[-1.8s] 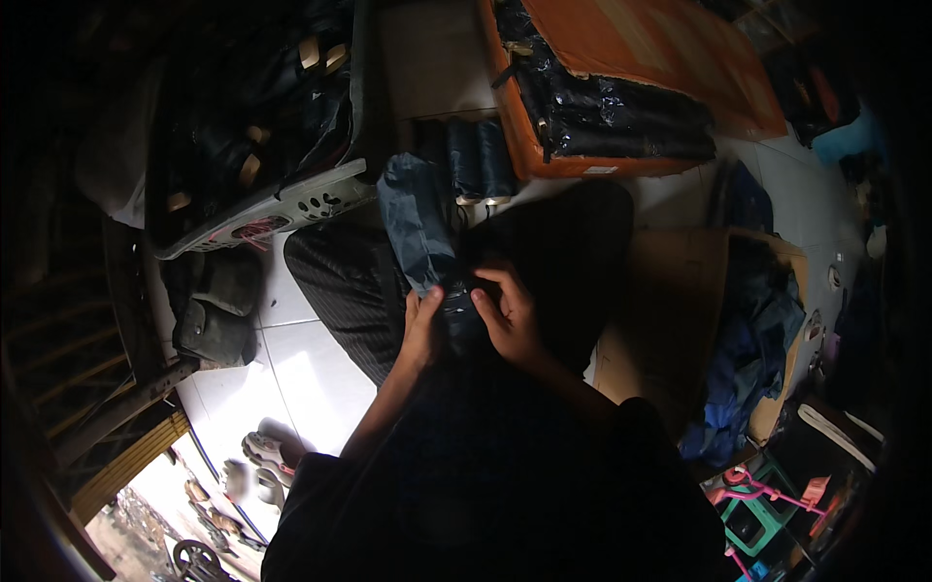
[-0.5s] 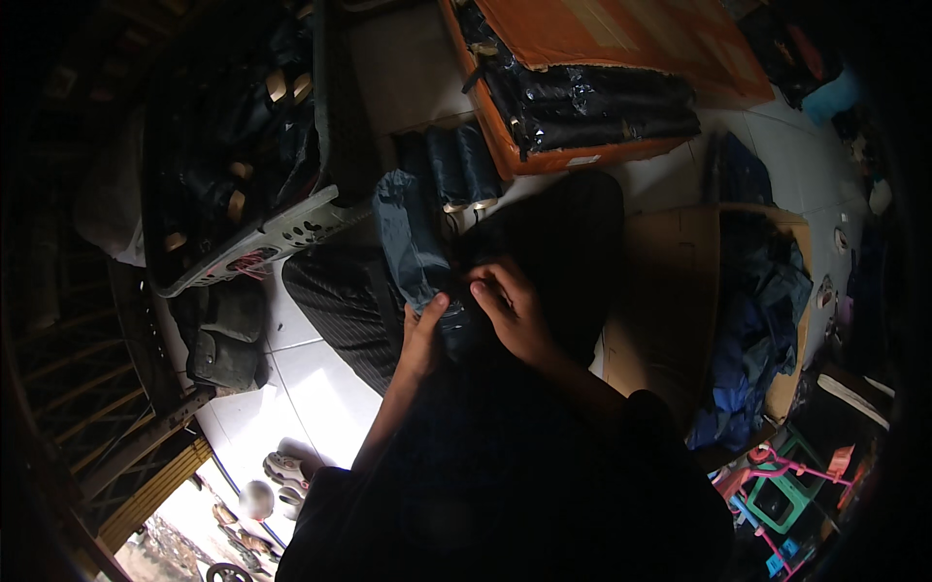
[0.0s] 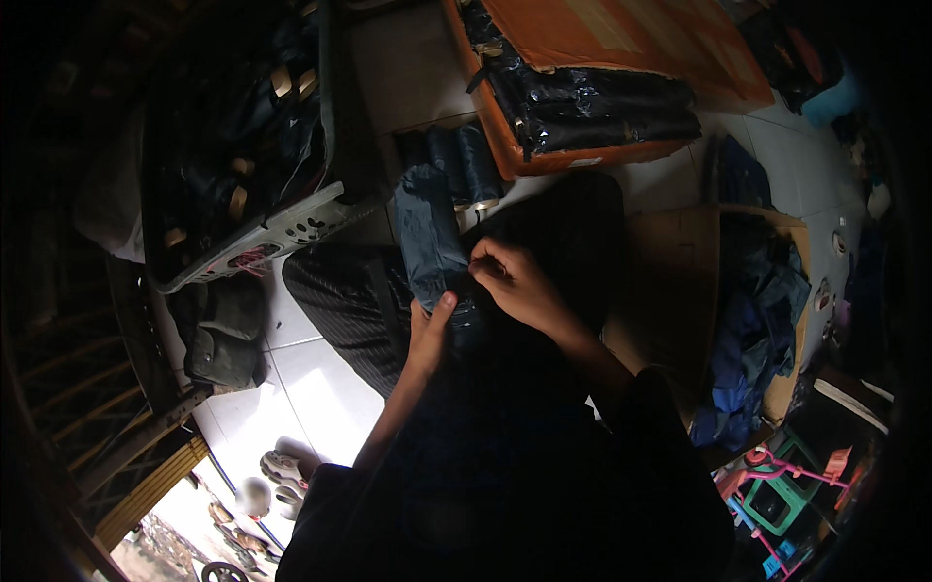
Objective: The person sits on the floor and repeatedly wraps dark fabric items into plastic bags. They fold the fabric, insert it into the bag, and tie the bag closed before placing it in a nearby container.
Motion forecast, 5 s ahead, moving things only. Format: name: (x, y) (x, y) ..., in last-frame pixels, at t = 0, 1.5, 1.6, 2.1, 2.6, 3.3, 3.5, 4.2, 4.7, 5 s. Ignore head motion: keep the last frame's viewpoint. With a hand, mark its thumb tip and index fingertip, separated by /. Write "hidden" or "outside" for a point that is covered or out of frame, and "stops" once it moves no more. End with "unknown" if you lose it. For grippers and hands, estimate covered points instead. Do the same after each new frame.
blue-grey fabric umbrella sleeve: (430, 236) (413, 240) (414, 239) (421, 237) (410, 232) (386, 204) (387, 202) (386, 214) (467, 172) (494, 163)
dark folded umbrella with wooden handle: (465, 314) (457, 329) (457, 328) (461, 327) (448, 311) (454, 298) (456, 293) (453, 308) (506, 284) (529, 274)
left hand: (443, 292)/(447, 281) (444, 299)/(441, 290) (445, 298)/(442, 290) (452, 305)/(450, 290) (432, 285)/(429, 271) (422, 245)/(436, 232) (424, 244)/(433, 234) (441, 269)/(434, 248) (503, 250)/(499, 239) (546, 247)/(530, 226)
right hand: (467, 268)/(472, 267) (457, 305)/(468, 293) (456, 306)/(468, 295) (458, 297)/(469, 290) (446, 335)/(466, 291) (446, 300)/(443, 252) (448, 291)/(446, 245) (446, 300)/(447, 254) (496, 288)/(509, 264) (516, 275)/(534, 243)

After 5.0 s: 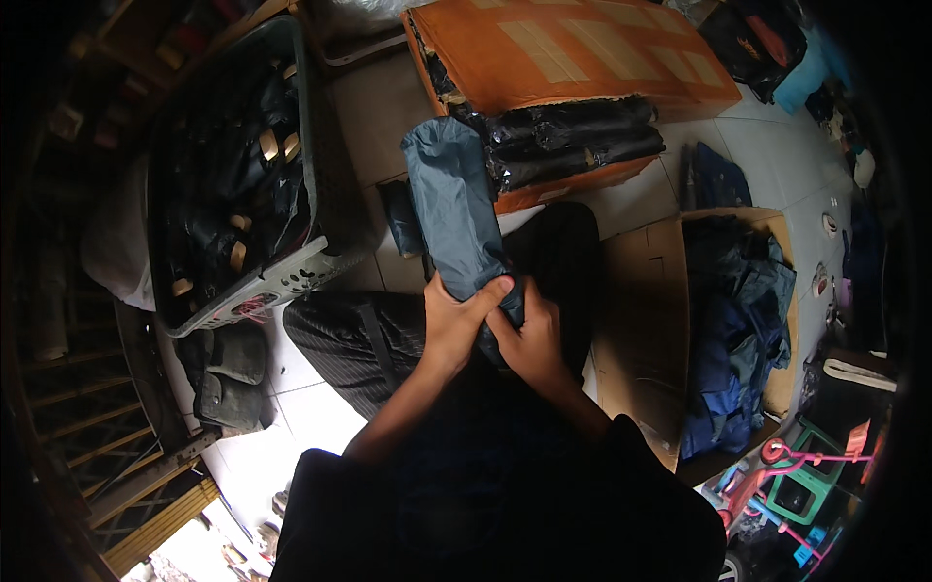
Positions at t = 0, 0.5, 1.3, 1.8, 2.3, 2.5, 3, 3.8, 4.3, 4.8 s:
blue-grey fabric umbrella sleeve: (456, 208) (426, 191) (446, 202) (448, 197) (448, 197) (435, 204) (407, 213) (375, 202) (351, 226) (357, 192)
dark folded umbrella with wooden handle: (498, 306) (476, 296) (488, 288) (489, 287) (490, 287) (482, 290) (472, 289) (445, 303) (434, 302) (429, 279)
left hand: (509, 278)/(495, 261) (462, 238)/(479, 219) (434, 276)/(419, 260) (463, 288)/(460, 280) (463, 284)/(455, 281) (463, 298)/(453, 298) (465, 320)/(452, 317) (441, 280)/(431, 245) (431, 315)/(437, 276) (457, 284)/(426, 231)
right hand: (487, 307)/(501, 277) (482, 295)/(485, 255) (479, 298)/(492, 261) (478, 293)/(491, 249) (478, 297)/(487, 252) (472, 303)/(482, 268) (460, 314)/(482, 258) (446, 326)/(453, 270) (449, 345)/(453, 269) (451, 327)/(446, 290)

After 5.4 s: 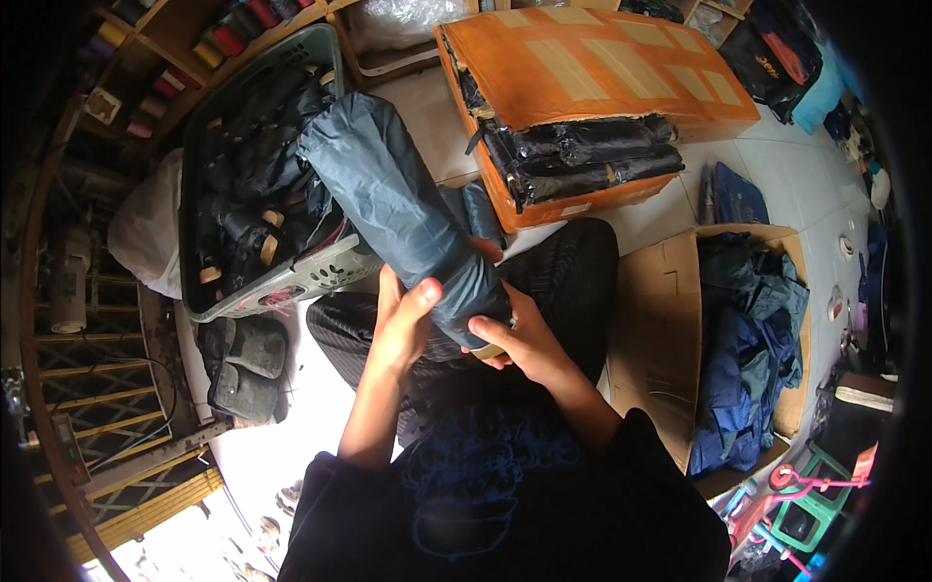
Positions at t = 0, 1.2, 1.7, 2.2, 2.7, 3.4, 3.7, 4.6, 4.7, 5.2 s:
blue-grey fabric umbrella sleeve: (396, 204) (421, 237) (398, 229) (494, 257) (481, 258) (480, 217) (481, 206) stops
dark folded umbrella with wooden handle: (449, 276) (439, 269) (422, 257) (493, 271) (479, 268) (481, 222) (483, 213) stops
left hand: (437, 274)/(465, 239) (481, 291)/(476, 278) (463, 277)/(450, 276) (512, 344)/(466, 263) (491, 328)/(469, 282) (477, 257)/(472, 235) (485, 243)/(478, 220) (475, 249)/(477, 235) (468, 254)/(470, 241) (495, 267)/(503, 259)
right hand: (466, 326)/(463, 291) (466, 316)/(469, 275) (452, 315)/(450, 283) (501, 245)/(481, 256) (478, 260)/(472, 261) (493, 255)/(503, 234) (498, 259)/(507, 238) (761, 309)/(780, 281) (759, 305)/(776, 280) (798, 287)/(805, 274)

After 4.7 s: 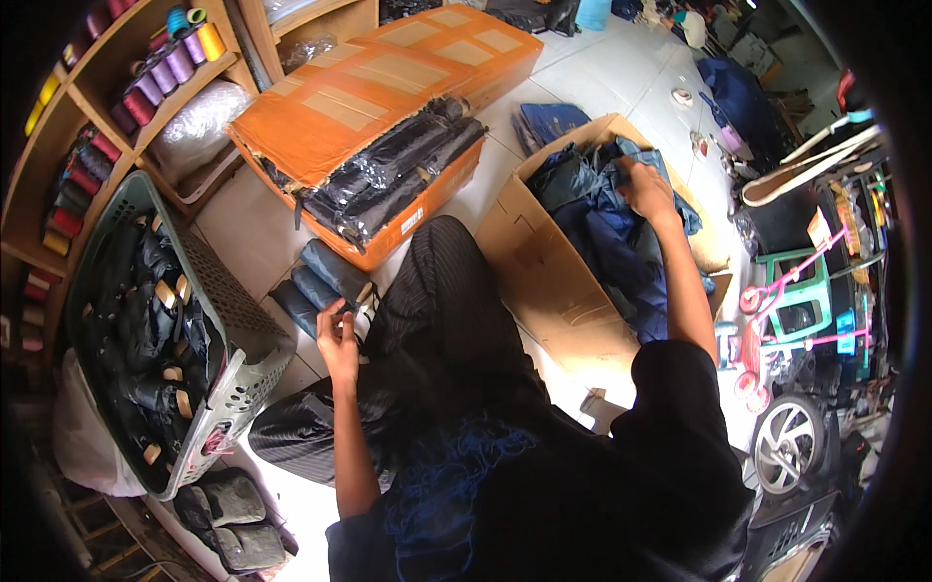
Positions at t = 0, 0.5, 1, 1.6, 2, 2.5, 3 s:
blue-grey fabric umbrella sleeve: (617, 172) (625, 157) (385, 266) (317, 349) (326, 333) (298, 348) (326, 347)
left hand: (346, 314)/(341, 302) (369, 311)/(372, 300) (330, 288)/(337, 269) (278, 334)/(270, 336) (319, 339)/(307, 347) (285, 350)/(284, 346) (321, 358)/(310, 352)
right hand: (619, 192)/(622, 164) (642, 154)/(642, 139) (435, 253)/(416, 240) (387, 279)/(389, 292) (327, 322)/(319, 307) (295, 329)/(291, 328) (323, 324)/(319, 318)

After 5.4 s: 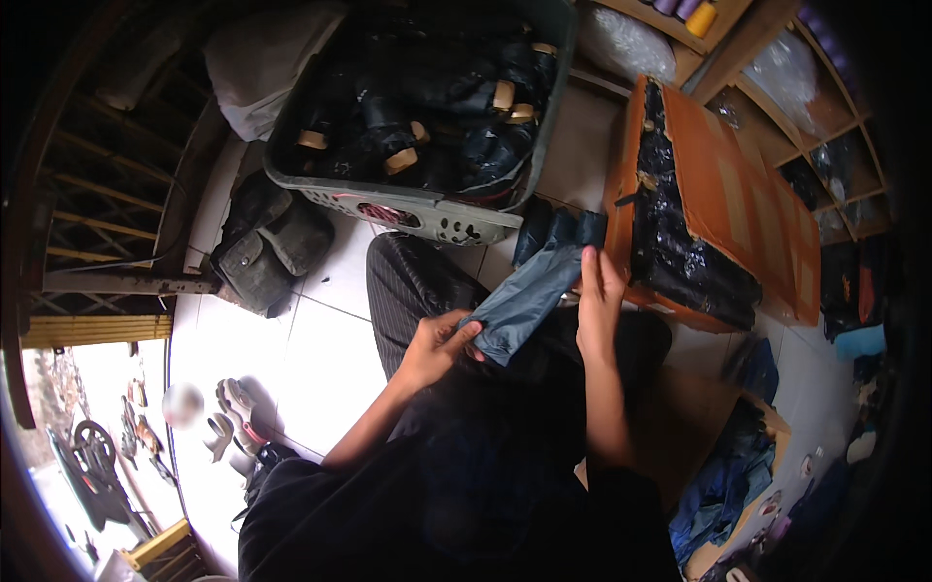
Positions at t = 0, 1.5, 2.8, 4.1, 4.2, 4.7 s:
blue-grey fabric umbrella sleeve: (524, 301) hidden (489, 296) (546, 301) (551, 294) (561, 293)
dark folded umbrella with wooden handle: hidden (498, 257) (552, 385) (574, 369) stops
left hand: (477, 325)/(484, 330) (508, 286)/(466, 228) (469, 326)/(475, 315) (574, 346)/(574, 337) (576, 337)/(572, 333) (585, 348)/(584, 329)
right hand: (590, 249)/(577, 254) (515, 300)/(549, 256) (563, 382)/(537, 364) (565, 379)/(585, 334) (564, 377)/(588, 332) (572, 391)/(592, 334)

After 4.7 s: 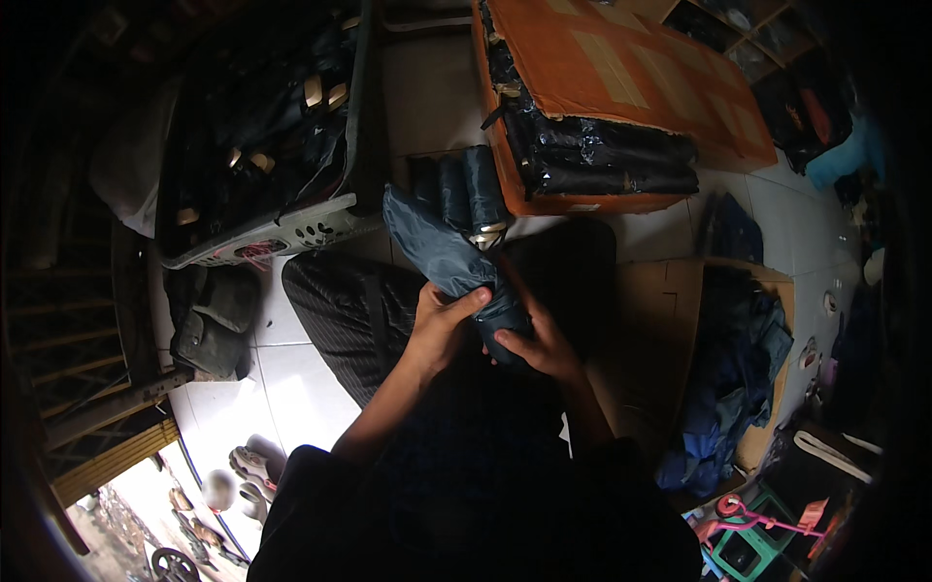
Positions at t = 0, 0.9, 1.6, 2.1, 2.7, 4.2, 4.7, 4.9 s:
blue-grey fabric umbrella sleeve: (435, 246) (435, 247) (445, 246) (425, 233) (440, 224) (444, 202) (411, 212) (440, 229)
dark folded umbrella with wooden handle: (501, 316) (499, 325) (497, 324) (478, 322) (480, 318) (485, 302) (467, 301) (478, 305)
left hand: (482, 289)/(481, 269) (474, 315)/(476, 294) (480, 314)/(472, 282) (466, 305)/(462, 289) (466, 297)/(460, 271) (496, 285)/(487, 261) (478, 286)/(470, 267) (497, 304)/(486, 283)
right hand: (497, 337)/(500, 269) (501, 350)/(491, 277) (496, 346)/(497, 268) (478, 321)/(474, 293) (492, 320)/(479, 284) (490, 321)/(497, 280) (475, 322)/(473, 288) (484, 322)/(477, 292)

